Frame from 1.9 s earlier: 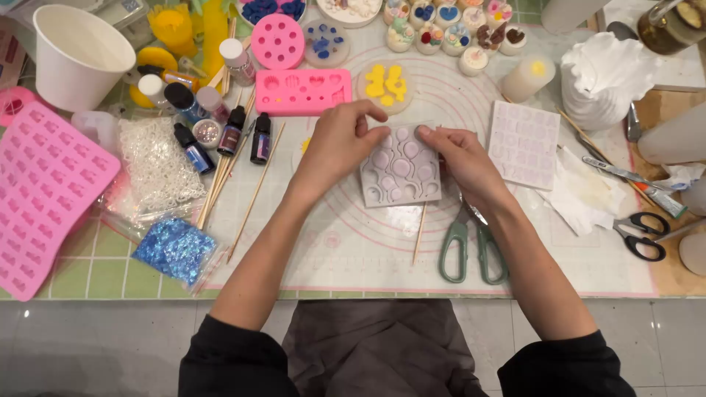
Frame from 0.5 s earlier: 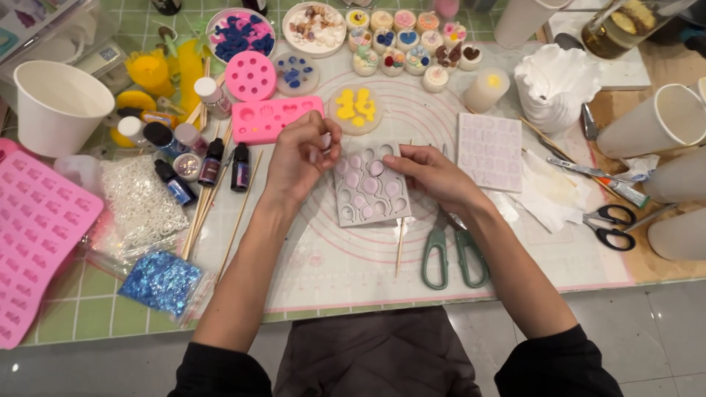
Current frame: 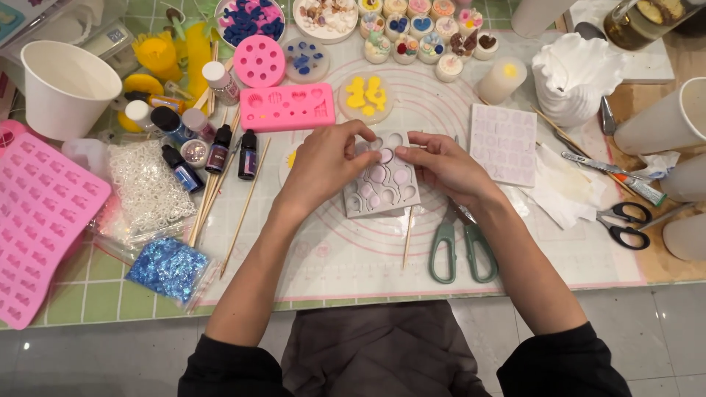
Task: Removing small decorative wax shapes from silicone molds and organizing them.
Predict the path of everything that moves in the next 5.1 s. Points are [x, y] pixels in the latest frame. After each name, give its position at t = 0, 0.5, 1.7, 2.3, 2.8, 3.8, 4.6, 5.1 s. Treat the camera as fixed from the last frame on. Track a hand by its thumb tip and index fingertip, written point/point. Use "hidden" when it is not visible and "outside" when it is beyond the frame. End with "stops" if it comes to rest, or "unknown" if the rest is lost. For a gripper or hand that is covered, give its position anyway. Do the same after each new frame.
gray silicone balloon mold: [382, 178] [383, 179] [398, 159] [397, 166] [400, 164] [403, 158] [417, 141] [415, 141]
bunch of lilac wax balloons: [376, 181] [381, 184] [396, 156] [392, 162] [394, 166] [363, 135] [378, 152] [368, 148]
left hand: [377, 160]/[369, 145] [388, 153]/[382, 147] [380, 129]/[371, 116] [406, 137]/[369, 123] [372, 121]/[365, 125] [353, 118]/[358, 137] [406, 145]/[386, 138] [386, 137]/[386, 133]
right hand: [401, 150]/[389, 147] [401, 149]/[390, 150] [424, 127]/[408, 132] [418, 133]/[399, 138] [416, 132]/[401, 138] [425, 126]/[407, 137] [442, 120]/[421, 122] [441, 120]/[424, 123]

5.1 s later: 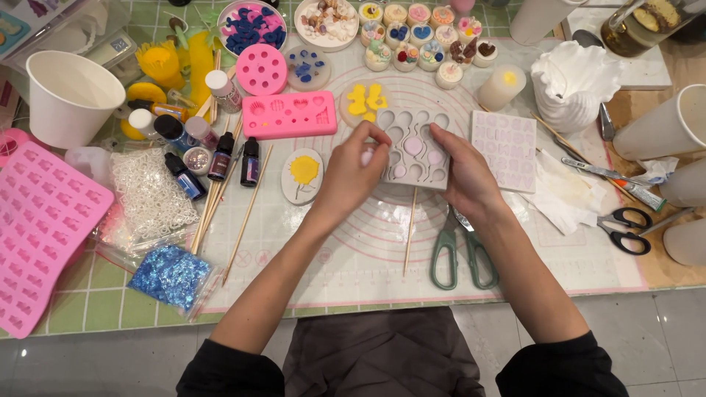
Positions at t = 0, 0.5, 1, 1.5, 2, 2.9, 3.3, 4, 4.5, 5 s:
gray silicone balloon mold: [413, 149] [405, 151] [414, 156] [410, 154] [397, 161] [399, 159] [400, 154] [386, 162] stops
bunch of lilac wax balloons: [367, 157] [376, 156] [385, 156] [362, 145] [365, 149] [370, 155] [379, 158] [356, 142] [363, 145] [340, 149]
left hand: [384, 145]/[384, 141] [373, 127]/[379, 139] [408, 161]/[393, 143] [385, 132]/[384, 143] [376, 124]/[382, 144] [397, 140]/[380, 130] [403, 148]/[387, 131] [379, 132]/[377, 134] [385, 142]/[378, 134] [337, 112]/[356, 120]
right hand: [437, 128]/[421, 131] [435, 136]/[419, 141] [429, 134]/[416, 137] [430, 130]/[412, 134] [427, 152]/[414, 139] [416, 154]/[405, 144] [418, 146]/[405, 137] [410, 158]/[399, 145] [416, 150]/[400, 143] [414, 163]/[411, 141]

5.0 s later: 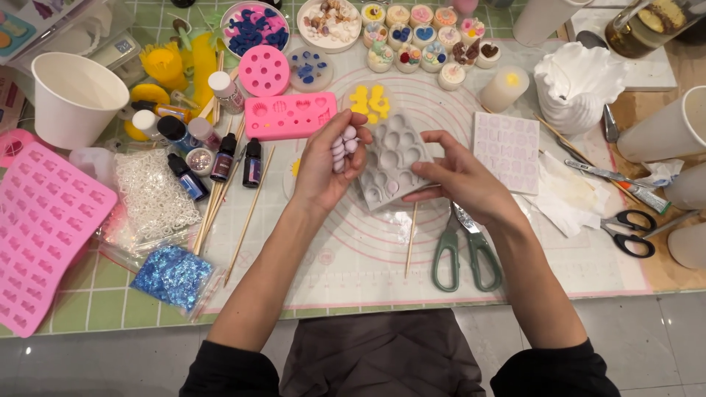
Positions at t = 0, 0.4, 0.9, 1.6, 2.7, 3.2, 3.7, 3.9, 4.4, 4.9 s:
gray silicone balloon mold: [394, 161] [419, 128] [423, 121] [427, 100] [502, 106] [500, 114] [444, 149] [402, 189] [386, 192] [389, 159]
bunch of lilac wax balloons: [344, 149] [364, 150] [380, 150] outside outside outside hidden hidden hidden hidden
left hand: [341, 113]/[360, 121] [390, 138]/[391, 140] [404, 145]/[397, 140] outside outside outside outside outside [306, 77]/[311, 94] [320, 173]/[314, 156]
right hand: [418, 163]/[415, 141] [430, 149]/[439, 120] [431, 144]/[443, 113] [451, 121]/[451, 93] [536, 118]/[532, 88] [535, 130]/[531, 99] [476, 165]/[468, 134] [431, 202]/[422, 176] [409, 203]/[415, 170] [417, 187]/[429, 140]

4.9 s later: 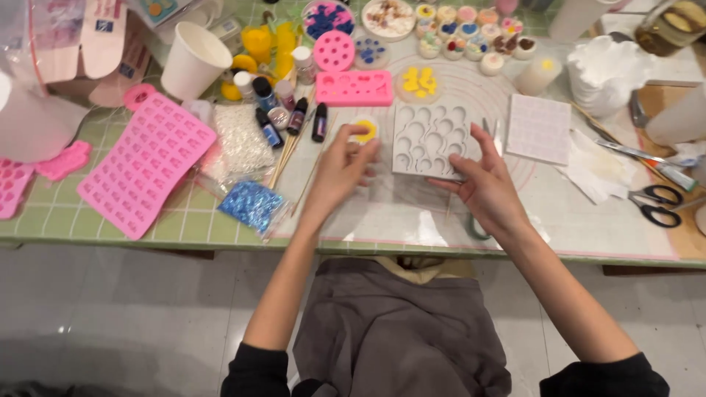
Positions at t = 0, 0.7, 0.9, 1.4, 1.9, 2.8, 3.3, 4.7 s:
gray silicone balloon mold: [430, 140] [175, 143] [179, 152] [195, 155] stops
pink rectangular silicone mold with heart cavities: [354, 88] [354, 88] [354, 88] [354, 88] [354, 88] [344, 102] [354, 84] [473, 136]
left hand: [375, 145]/[369, 134] [149, 152]/[117, 127] [157, 160]/[137, 142] [303, 115]/[314, 90] [318, 124]/[318, 89] [315, 114]/[319, 76] [346, 116]/[343, 61] [429, 152]/[432, 136]
right hand: [457, 158]/[466, 122] [434, 165]/[422, 157] [427, 168]/[415, 159] [442, 166]/[434, 159] [434, 165]/[423, 160] [431, 166]/[420, 162] [413, 169]/[400, 168] [461, 159]/[450, 149]

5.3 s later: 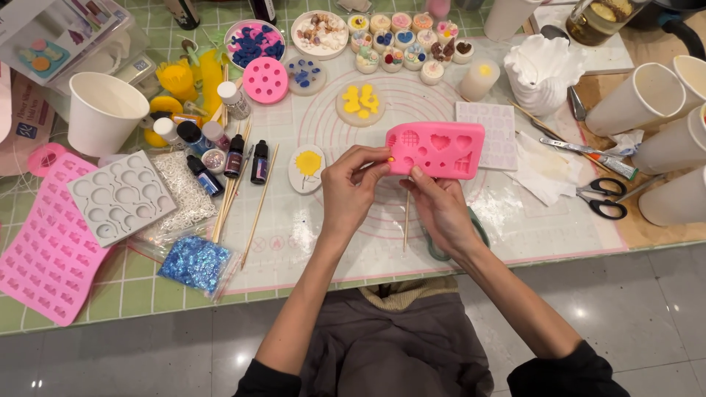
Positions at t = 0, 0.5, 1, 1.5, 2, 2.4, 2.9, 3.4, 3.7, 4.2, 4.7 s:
pink rectangular silicone mold with heart cavities: [435, 150] [442, 156] [436, 158] [424, 126] [319, 122] [310, 124] stops
tiny yellow wax piece: [390, 160] [374, 162] [359, 164] [344, 167] [282, 172] [267, 161] [287, 143] [355, 132] hidden hidden hidden
left hand: [386, 166]/[390, 154] [394, 165]/[390, 157] [387, 168]/[387, 158] [323, 143]/[353, 128] [260, 149]/[283, 140] [258, 136]/[272, 128] [232, 116]/[280, 89] [318, 84]/[340, 65] [357, 88]/[374, 77] outside outside
right hand: [420, 170]/[408, 164] [417, 176]/[408, 165] [410, 179]/[409, 169] [418, 142]/[407, 138] [320, 122]/[310, 126] [313, 125]/[302, 131] [338, 132]/[313, 141] [380, 117]/[352, 115] [413, 82]/[382, 75] [473, 107]/[449, 118] [466, 122]/[447, 135]

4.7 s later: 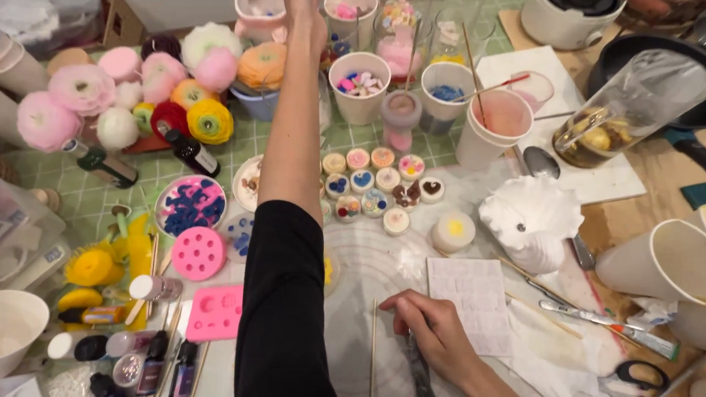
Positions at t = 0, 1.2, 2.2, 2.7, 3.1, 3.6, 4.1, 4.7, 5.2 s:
pink rectangular silicone mold with heart cavities: [223, 312] [203, 358] [205, 315] [191, 328] stops
black dye bottle with purple label: outside outside [135, 394] [183, 367] [157, 389] outside outside [116, 391] [138, 369]
left hand: outside [262, 383]/[218, 335] [263, 310]/[250, 257] [193, 342]/[194, 321] [163, 344]/[169, 339] outside outside outside outside
right hand: [401, 303]/[385, 312] [306, 310]/[301, 289] [294, 289]/[303, 230] [302, 301]/[306, 262] [318, 296]/[320, 269] [316, 305]/[315, 284] [319, 293]/[318, 276] [335, 288]/[335, 278] [337, 315]/[351, 313]

